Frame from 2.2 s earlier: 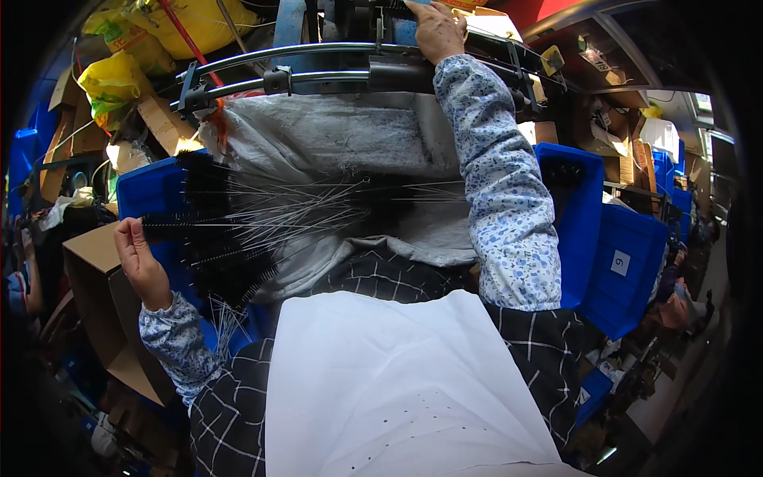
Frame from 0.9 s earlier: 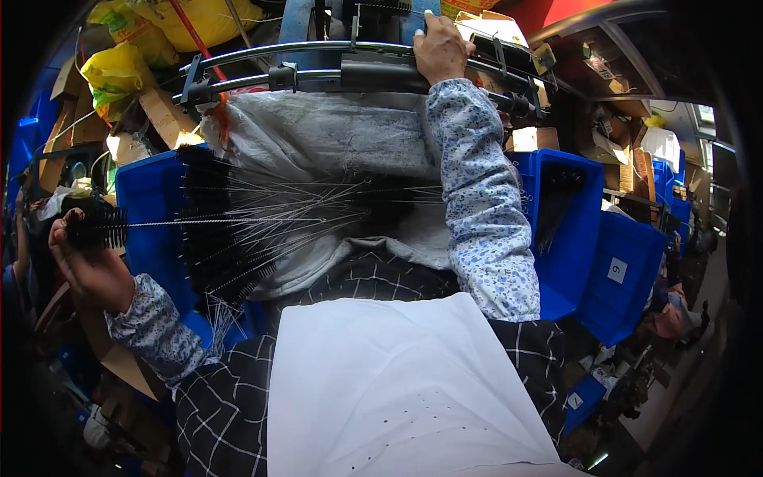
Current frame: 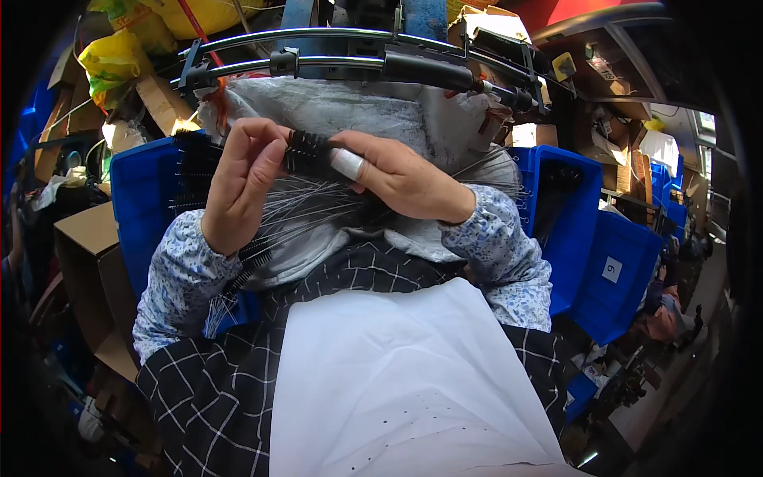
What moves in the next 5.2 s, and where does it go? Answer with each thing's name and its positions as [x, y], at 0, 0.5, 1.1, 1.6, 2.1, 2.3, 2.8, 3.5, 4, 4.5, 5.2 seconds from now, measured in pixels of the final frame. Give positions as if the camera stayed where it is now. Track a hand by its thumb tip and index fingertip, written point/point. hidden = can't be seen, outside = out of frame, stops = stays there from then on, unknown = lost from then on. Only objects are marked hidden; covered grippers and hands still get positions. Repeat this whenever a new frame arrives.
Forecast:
black bristle brush with wire handle: [312, 155] [423, 8] [421, 7] outside outside outside outside [450, 10] hidden hidden hidden
black bristle brush with wire handle: hidden [196, 204] [187, 198] [61, 237] [82, 224] [75, 236] [86, 214] [163, 136] [358, 54] [419, 6] [427, 1]
black bristle brush with wire handle: hidden hidden hidden hidden hidden hidden hidden hidden hidden [206, 219] [82, 219]
black sliding machine handle: [427, 70] [427, 70] [427, 70] [427, 70] [402, 62] [388, 61] [346, 62] [423, 68] stops
left hand: [256, 144]/[267, 129] [174, 208]/[173, 209] [151, 196]/[154, 196] [46, 234]/[38, 229] [58, 221]/[52, 217] [53, 239]/[47, 230] [67, 211]/[59, 203] [109, 143]/[117, 116] [207, 165]/[210, 147] [179, 223]/[178, 225] [58, 243]/[52, 230]
right hand: [349, 160]/[335, 145] [437, 19]/[437, 7] [435, 18]/[433, 8] [446, 12]/outside [439, 24]/[449, 8] [426, 20]/[437, 5] [391, 15]/[402, 1] [504, 43]/[498, 37] [391, 74]/[385, 62] [436, 16]/[435, 4] [452, 29]/[466, 11]

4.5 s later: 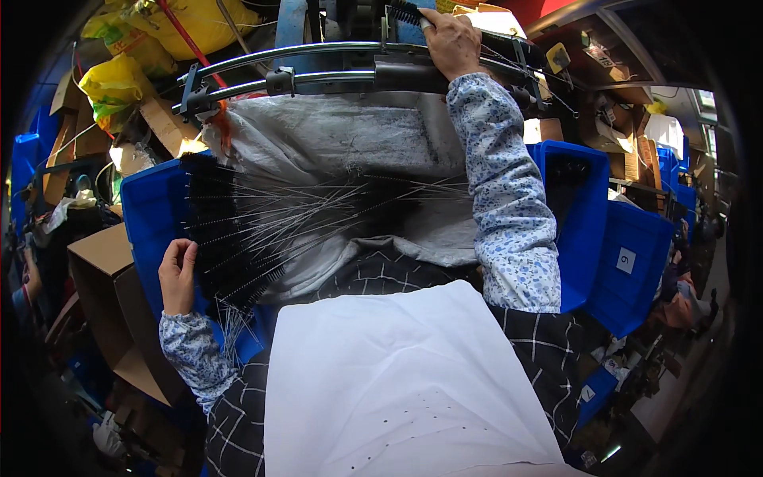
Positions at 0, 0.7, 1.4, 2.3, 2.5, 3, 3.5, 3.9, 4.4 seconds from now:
black bristle brush with wire handle: [407, 13] [414, 6] [348, 2] [434, 52] hidden hidden hidden hidden hidden
black bristle brush with wire handle: [217, 240] [96, 245] [120, 229] [215, 141] [310, 130] [414, 15] [411, 6] [417, 6] [377, 2]
black bristle brush with wire handle: hidden hidden hidden hidden hidden [209, 227] [165, 211] [96, 232] [96, 249]
black sliding machine handle: [411, 74] [414, 74] [337, 78] [423, 75] [423, 75] [423, 75] [423, 75] [418, 75] [376, 73]
left hand: [191, 245]/[190, 246] [73, 269]/[67, 257] [95, 240]/[85, 233] [156, 149]/[172, 132] [241, 128]/[257, 121] [184, 227]/[184, 235] [134, 215]/[140, 213] [80, 239]/[70, 236] [74, 255]/[67, 250]
right hand: [424, 21]/[422, 9] [442, 33]/[454, 13] [376, 24]/[385, 7] [493, 73]/[483, 64] [373, 145]/[363, 123] [430, 23]/[430, 11] [438, 14]/[424, 3] [446, 33]/[458, 14] [411, 25]/[420, 7]

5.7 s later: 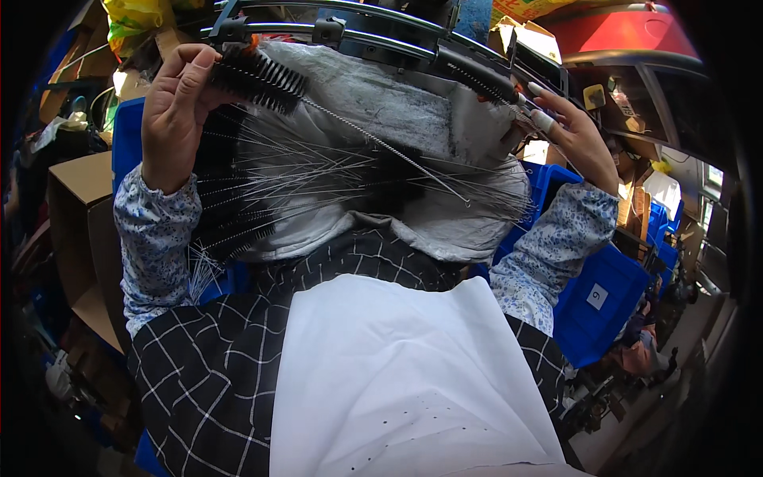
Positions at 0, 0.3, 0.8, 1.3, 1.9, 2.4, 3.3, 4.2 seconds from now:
black bristle brush with wire handle: [477, 79] [459, 98] [424, 138] stops
black bristle brush with wire handle: [258, 81] [330, 105] [473, 14] [473, 10] [475, 6] outside [485, 7] [393, 142]
black bristle brush with wire handle: hidden hidden [213, 134] [146, 128] [83, 134] [75, 150] [174, 62] [473, 10]
black sliding machine handle: [476, 74] [476, 74] [476, 74] [476, 74] [469, 66] [424, 49] [469, 65] [469, 65]
left hand: [202, 54]/[224, 47] [282, 80]/[295, 85] [185, 124]/[185, 129] [99, 133]/[108, 122] [66, 134]/[55, 132] [58, 147]/[52, 141] [120, 58]/[136, 39] [201, 96]/[198, 96]
right hand: [543, 108]/[537, 93] [388, 103]/[380, 86] [492, 26]/[495, 15] [490, 25]/[491, 13] [502, 39]/[516, 27] [467, 19]/[482, 7] [529, 38]/[530, 36] [490, 23]/[491, 14]

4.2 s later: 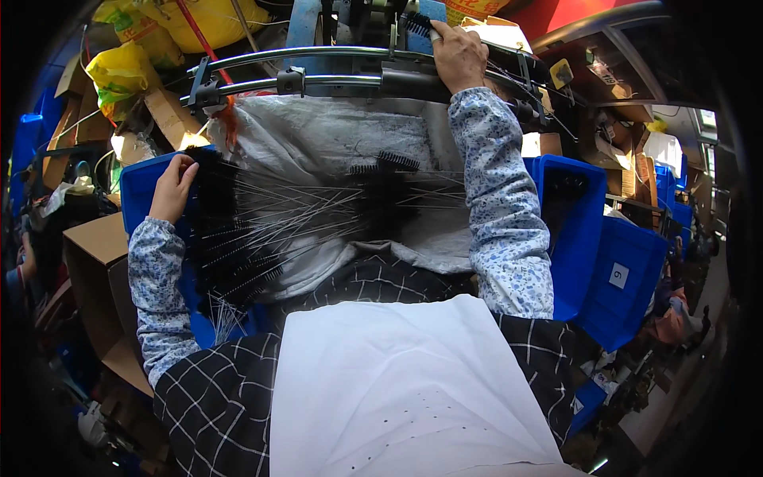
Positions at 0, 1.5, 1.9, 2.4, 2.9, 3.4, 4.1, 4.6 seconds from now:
black bristle brush with wire handle: [417, 24] [381, 8] [385, 9] [437, 18] hidden hidden hidden hidden
black bristle brush with wire handle: [211, 167] [80, 204] [109, 166] [159, 120] [312, 137] [419, 21] [424, 18] [399, 11]
black bristle brush with wire handle: hidden hidden hidden hidden hidden [213, 179] [129, 186] [73, 203]
black sliding machine handle: [417, 81] [372, 80] [378, 79] [424, 83] [424, 83] [424, 83] [424, 83] [396, 79]
left hand: [191, 162]/[189, 161] [66, 206]/[65, 198] [79, 171]/[80, 159] [118, 122]/[128, 109] [272, 118]/[286, 120] [190, 176]/[187, 183] [105, 186]/[111, 178] [53, 215]/[51, 202]
right hand: [436, 32]/[435, 22] [407, 36]/[420, 18] [413, 35]/[425, 18] [485, 37]/[484, 32] [348, 143]/[339, 132] [434, 32]/[434, 20] [441, 34]/[448, 13] [430, 38]/[441, 20]

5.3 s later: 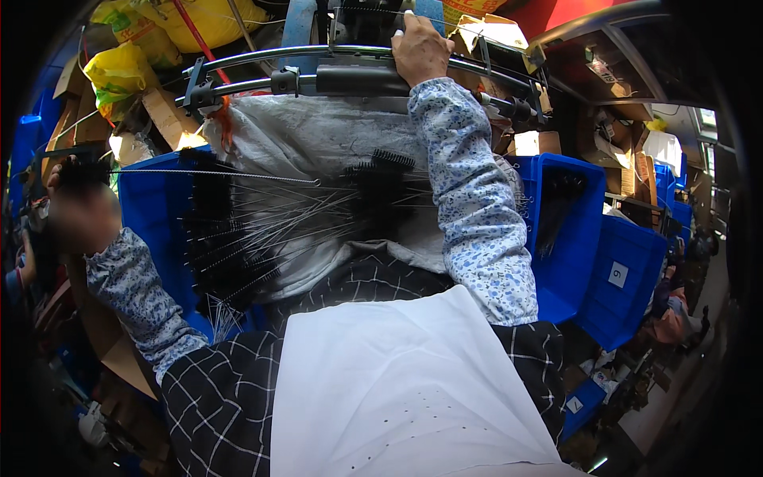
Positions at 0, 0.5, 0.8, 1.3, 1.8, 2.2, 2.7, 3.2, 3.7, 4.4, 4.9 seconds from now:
black bristle brush with wire handle: [370, 6] [420, 14] [404, 127] hidden hidden hidden hidden hidden hidden hidden hidden
black bristle brush with wire handle: [83, 175] [145, 126] [225, 107] [412, 23] [406, 17] [411, 15] [371, 7] [387, 7] [423, 13] hidden hidden
black bristle brush with wire handle: hidden hidden hidden [192, 159] [195, 157] [110, 168] [59, 209] [82, 169] [144, 114] [409, 20] [405, 17]
black sliding machine handle: [360, 81] [412, 83] [412, 83] [412, 83] [412, 83] [411, 83] [368, 79] [380, 77] [410, 79] stops
left hand: [77, 176]/[65, 167] [120, 126]/[116, 110] [173, 98]/[191, 85] [155, 138]/[152, 141] [169, 147]/[173, 153] [89, 170]/[92, 162] [55, 213]/[43, 209] [73, 171]/[59, 165] [116, 116]/[116, 99] [187, 159]/[183, 159] [187, 166]/[189, 172]
right hand: [399, 33]/[409, 17] [468, 27]/[468, 23] [468, 119]/[458, 96] [428, 31]/[428, 20] [433, 24]/[420, 13] [445, 43]/[455, 26] [406, 35]/[418, 18] [419, 36]/[429, 17] [477, 30]/[475, 24] [427, 33]/[426, 21] [423, 29]/[419, 16]

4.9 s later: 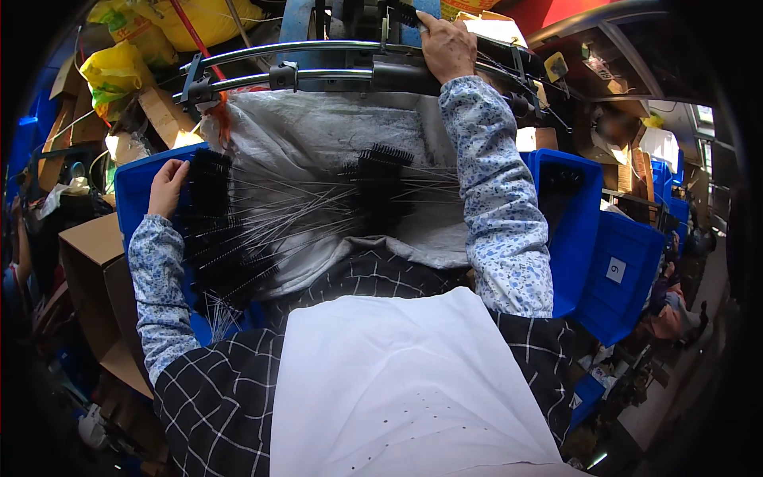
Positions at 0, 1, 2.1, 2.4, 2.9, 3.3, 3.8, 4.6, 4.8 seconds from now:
black bristle brush with wire handle: [405, 14] [390, 6] [423, 9] [408, 130] hidden hidden hidden hidden hidden
black bristle brush with wire handle: [210, 167] [107, 185] [125, 145] [214, 127] [423, 24] [412, 19] [406, 10] [386, 6] [364, 5]
black bristle brush with wire handle: hidden hidden hidden hidden hidden [222, 237] [153, 226] [87, 272] [109, 254]
black sliding machine handle: [409, 76] [388, 76] [415, 80] [415, 80] [415, 80] [415, 80] [415, 80] [379, 75] [356, 77]
left hand: [186, 163]/[187, 169] [84, 180]/[89, 180] [88, 148]/[89, 135] [164, 119]/[174, 104] [190, 225]/[184, 222] [201, 239]/[198, 242] [116, 235]/[124, 224] [51, 287]/[56, 276] [69, 256]/[77, 243]
right hand: [422, 27]/[419, 14] [421, 32]/[433, 14] [463, 24]/[468, 19] [472, 122]/[458, 106] [440, 35]/[442, 24] [430, 31]/[427, 20] [431, 25]/[422, 8] [415, 35]/[427, 16] [394, 30]/[403, 17]

